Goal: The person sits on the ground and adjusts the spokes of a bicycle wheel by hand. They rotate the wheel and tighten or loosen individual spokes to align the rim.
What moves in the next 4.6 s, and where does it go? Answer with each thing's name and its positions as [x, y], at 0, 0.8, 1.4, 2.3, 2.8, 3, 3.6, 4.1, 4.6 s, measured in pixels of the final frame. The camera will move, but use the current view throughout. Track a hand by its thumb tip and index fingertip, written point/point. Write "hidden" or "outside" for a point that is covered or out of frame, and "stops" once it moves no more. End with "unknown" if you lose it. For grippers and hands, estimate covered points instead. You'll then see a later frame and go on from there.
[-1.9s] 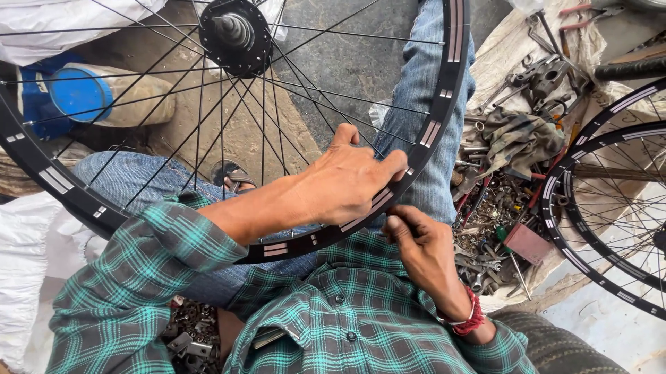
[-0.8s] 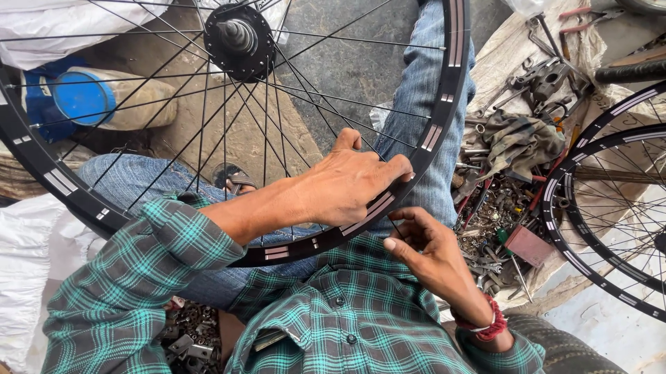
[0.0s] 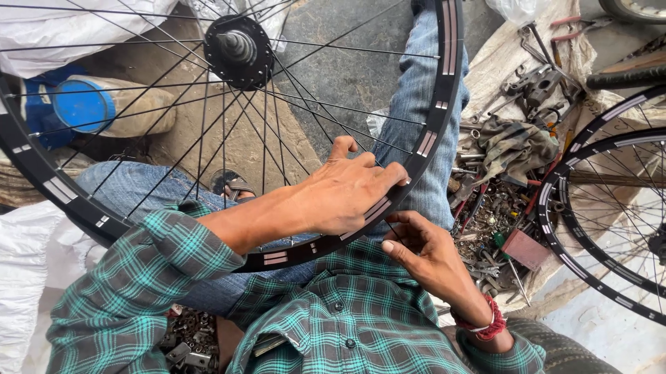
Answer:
left hand: [370, 197]/[400, 179] [369, 200]/[402, 180] [373, 193]/[403, 177] [358, 192]/[398, 171] [363, 196]/[400, 180] [357, 192]/[397, 180] stops
right hand: [384, 245]/[386, 221] [381, 245]/[386, 223] [382, 245]/[385, 221] [383, 243]/[382, 227] [396, 234]/[383, 226] [393, 240]/[384, 232] [390, 250]/[395, 239] [387, 250]/[393, 242] [387, 247]/[388, 240]

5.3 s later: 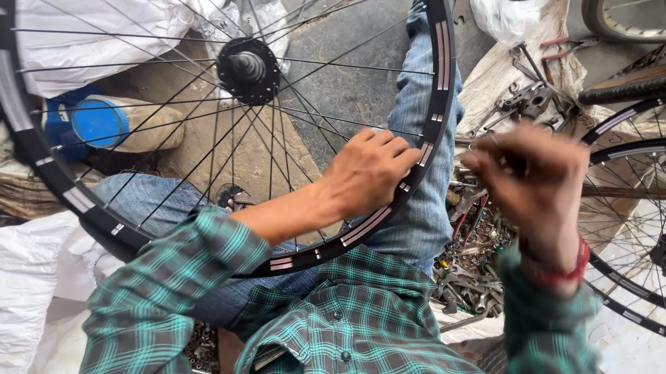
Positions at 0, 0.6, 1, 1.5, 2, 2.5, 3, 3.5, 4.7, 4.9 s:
black spoked bicycle wheel: [248, 71] [255, 84] [255, 84] [266, 129] [271, 128] [277, 121] [275, 116] [270, 124] [265, 145] [258, 141]
thin metal spoke tool: [317, 159] [237, 69] [238, 78] [267, 144] hidden hidden hidden hidden hidden hidden
left hand: [395, 166]/[417, 150] [404, 167]/[399, 164] [402, 177]/[404, 172] [382, 251]/[385, 243] [387, 247]/[402, 237] [386, 251]/[409, 222] [389, 233]/[408, 213] [390, 248]/[409, 215] [387, 261]/[413, 234] [379, 254]/[404, 223]
right hand: [461, 161]/[468, 151] [250, 82]/[246, 64] [249, 88]/[251, 66] [276, 152]/[261, 135] [313, 176]/[226, 107] [310, 166]/[233, 93] [296, 137]/[229, 93] [306, 155]/[228, 101] [301, 189]/[212, 129] [291, 186]/[202, 126]

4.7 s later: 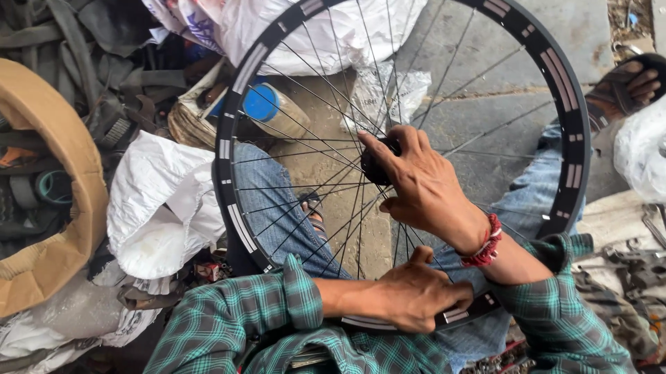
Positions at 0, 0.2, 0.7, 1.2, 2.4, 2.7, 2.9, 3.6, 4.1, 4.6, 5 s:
black spoked bicycle wheel: [383, 161] [380, 156] [385, 142] [384, 145] [393, 156] [401, 163] [428, 149] [409, 130] stops
thin metal spoke tool: hidden hidden hidden hidden hidden hidden hidden [455, 197] [435, 197] stops
left hand: [423, 312]/[460, 304] [419, 303]/[457, 289] [416, 287]/[452, 283] [415, 289]/[448, 282] [412, 304]/[421, 298] [413, 324]/[410, 309] [370, 310]/[366, 293] [364, 236]/[363, 228] [363, 239]/[363, 237] [360, 260]/[384, 260] [376, 272]/[394, 264]
right hand: [391, 209]/[361, 130] [386, 202]/[358, 125] [399, 179]/[377, 117] [397, 183]/[378, 119] [403, 10]/outside outside [547, 13]/[576, 41] [398, 202]/[423, 169] [382, 196]/[395, 181] [378, 199]/[391, 198] [386, 197]/[388, 194]

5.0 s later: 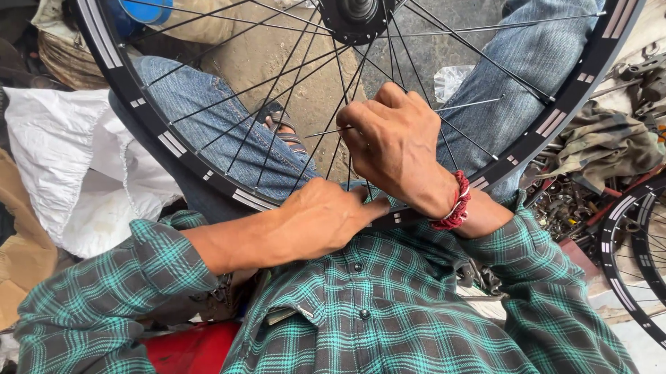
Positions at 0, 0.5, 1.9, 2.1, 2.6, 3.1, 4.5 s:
thin metal spoke tool: [406, 116] [399, 126] [406, 129] [416, 129] [409, 131] [408, 132] hidden
left hand: [359, 222]/[379, 206] [352, 223]/[363, 207] [333, 226]/[378, 217] [337, 234]/[382, 215] [340, 225]/[363, 209] [338, 226]/[340, 218] [346, 168]/[318, 81]
right hand: [346, 131]/[348, 128] [336, 139]/[333, 133] [341, 144]/[339, 140] [340, 150]/[338, 146] [339, 145]/[343, 141] [336, 146]/[351, 144] [553, 115]/[611, 91]

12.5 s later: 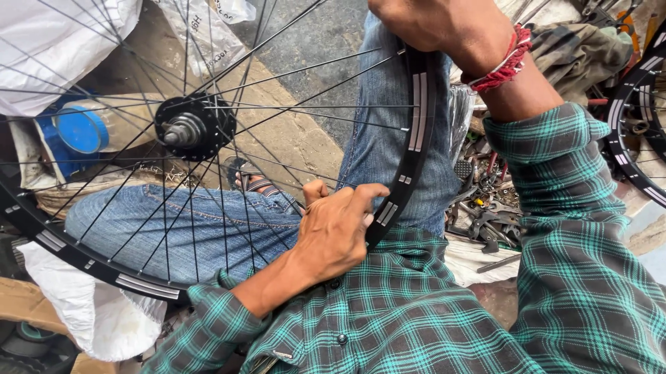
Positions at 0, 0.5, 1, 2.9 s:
black spoked bicycle wheel: [194, 127] [201, 127] [205, 125] [217, 117]
left hand: [362, 213]/[383, 189] [367, 216]/[394, 183] [372, 217]/[395, 184] [389, 244]/[381, 207]

